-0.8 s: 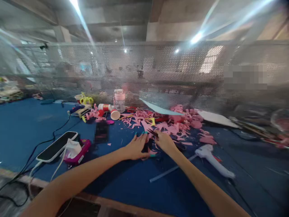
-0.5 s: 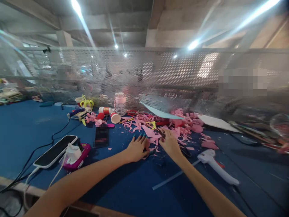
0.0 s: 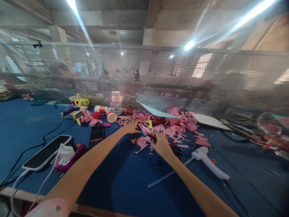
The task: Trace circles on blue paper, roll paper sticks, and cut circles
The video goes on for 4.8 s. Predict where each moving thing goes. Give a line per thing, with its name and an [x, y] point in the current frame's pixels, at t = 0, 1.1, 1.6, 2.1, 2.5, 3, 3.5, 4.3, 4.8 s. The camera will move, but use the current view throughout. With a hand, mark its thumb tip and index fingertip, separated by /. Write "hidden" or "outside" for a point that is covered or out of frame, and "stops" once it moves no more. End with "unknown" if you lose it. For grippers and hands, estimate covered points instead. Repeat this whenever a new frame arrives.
light blue paper sheet: [156, 112] [148, 115] [147, 114] [146, 110] [145, 115] [145, 127] [145, 129] [123, 109] [122, 104]
stack of light blue paper: [156, 113] [149, 117] [145, 119] [139, 121] hidden hidden hidden [149, 122] [149, 122]
dark blue-handled scissors: [175, 148] [175, 148] [175, 148] [175, 148] hidden hidden hidden [163, 144] [163, 136]
left hand: [141, 133]/[139, 120] [133, 103]/[132, 100] [136, 98]/[138, 96] [127, 98]/[127, 96] [121, 124]/[120, 122] [117, 124]/[119, 116] [120, 134]/[121, 123] [111, 122]/[109, 114] [111, 122]/[106, 111]
right hand: [155, 141]/[151, 133] [152, 141]/[150, 135] [150, 136]/[151, 134] [152, 135]/[154, 134] [180, 126]/[158, 124] [162, 132]/[160, 127] [165, 133]/[162, 128] [167, 152]/[168, 148] [170, 139]/[157, 142]

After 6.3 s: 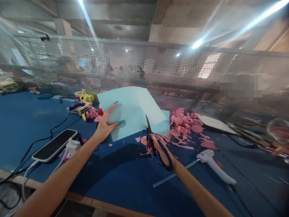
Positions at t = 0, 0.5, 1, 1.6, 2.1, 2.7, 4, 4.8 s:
light blue paper sheet: [130, 112] [129, 112] [128, 114] [129, 118] [134, 122] [136, 113] [144, 114] [147, 118]
dark blue-handled scissors: [153, 141] [153, 140] [153, 140] [154, 141] [156, 142] [163, 146] hidden [158, 144]
left hand: [120, 122]/[114, 105] [121, 122]/[114, 104] [121, 122]/[113, 104] [124, 125]/[117, 106] [125, 125]/[123, 113] [120, 124]/[119, 111] [122, 124]/[120, 110] [124, 127]/[122, 112]
right hand: [152, 138]/[148, 145] [153, 138]/[150, 147] [149, 139]/[151, 146] [152, 138]/[151, 148] [154, 138]/[152, 148] [159, 144]/[156, 150] unknown

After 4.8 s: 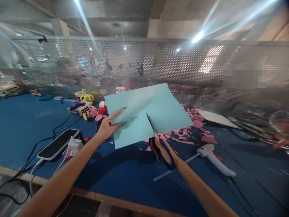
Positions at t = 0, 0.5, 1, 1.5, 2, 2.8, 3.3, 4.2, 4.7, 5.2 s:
light blue paper sheet: [145, 115] [142, 113] [130, 98] [114, 88] [120, 92] [128, 110] [130, 121] [137, 119] stops
dark blue-handled scissors: [157, 139] [156, 139] [157, 138] [145, 135] [154, 130] [158, 134] [155, 135] [154, 135] [155, 136] [156, 137]
left hand: [123, 124]/[121, 110] [123, 124]/[120, 109] [115, 115]/[108, 102] [107, 110]/[96, 99] [109, 111]/[99, 100] [118, 119]/[110, 102] [122, 125]/[118, 105] [124, 126]/[120, 107] stops
right hand: [154, 136]/[153, 147] [150, 141]/[152, 148] [150, 141]/[154, 143] [144, 139]/[146, 137] [151, 131]/[153, 131] [150, 135]/[159, 148] [148, 135]/[154, 149] [146, 137]/[152, 144] unknown

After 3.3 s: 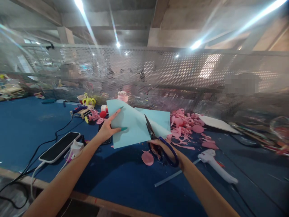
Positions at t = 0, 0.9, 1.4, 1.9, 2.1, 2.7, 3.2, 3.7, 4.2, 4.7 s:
light blue paper sheet: [132, 125] [138, 123] [138, 123] [138, 123] [140, 122] [135, 125] [137, 128] [138, 132] [141, 137] [142, 139]
dark blue-handled scissors: [156, 139] [155, 140] [156, 140] [157, 141] [156, 139] hidden hidden [158, 137] [161, 138] [161, 136]
left hand: [123, 128]/[119, 110] [126, 130]/[122, 111] [127, 131]/[123, 111] [127, 131]/[122, 112] [128, 132]/[124, 113] [128, 134]/[126, 114] unknown

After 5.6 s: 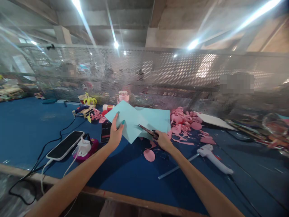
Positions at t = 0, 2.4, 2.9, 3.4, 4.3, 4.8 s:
light blue paper sheet: [126, 121] [143, 140] [143, 140] [143, 140] [143, 140] [136, 140]
dark blue-handled scissors: [152, 133] [173, 131] [173, 131] [169, 138] [146, 154] [147, 151]
right hand: [153, 138]/[153, 136] [169, 131]/[173, 134] [169, 131]/[172, 135] [158, 139]/[164, 145] [149, 159]/[151, 154] [152, 154]/[153, 149]

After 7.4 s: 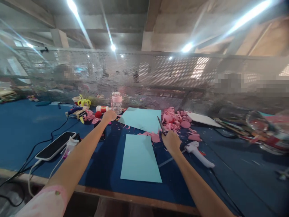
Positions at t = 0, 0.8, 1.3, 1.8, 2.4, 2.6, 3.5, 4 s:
stack of light blue paper: [143, 119] [142, 118] [144, 117] [149, 100] [150, 99] [152, 99] [148, 106] [149, 106]
dark blue-handled scissors: [163, 129] [167, 141] stops
red and white paper cup: [113, 116] [135, 135] stops
left hand: [113, 116]/[116, 111] [130, 115]/[127, 117] [126, 108]/[126, 111] [132, 117]/[133, 114] [141, 119]/[144, 118] [132, 109]/[135, 109] unknown

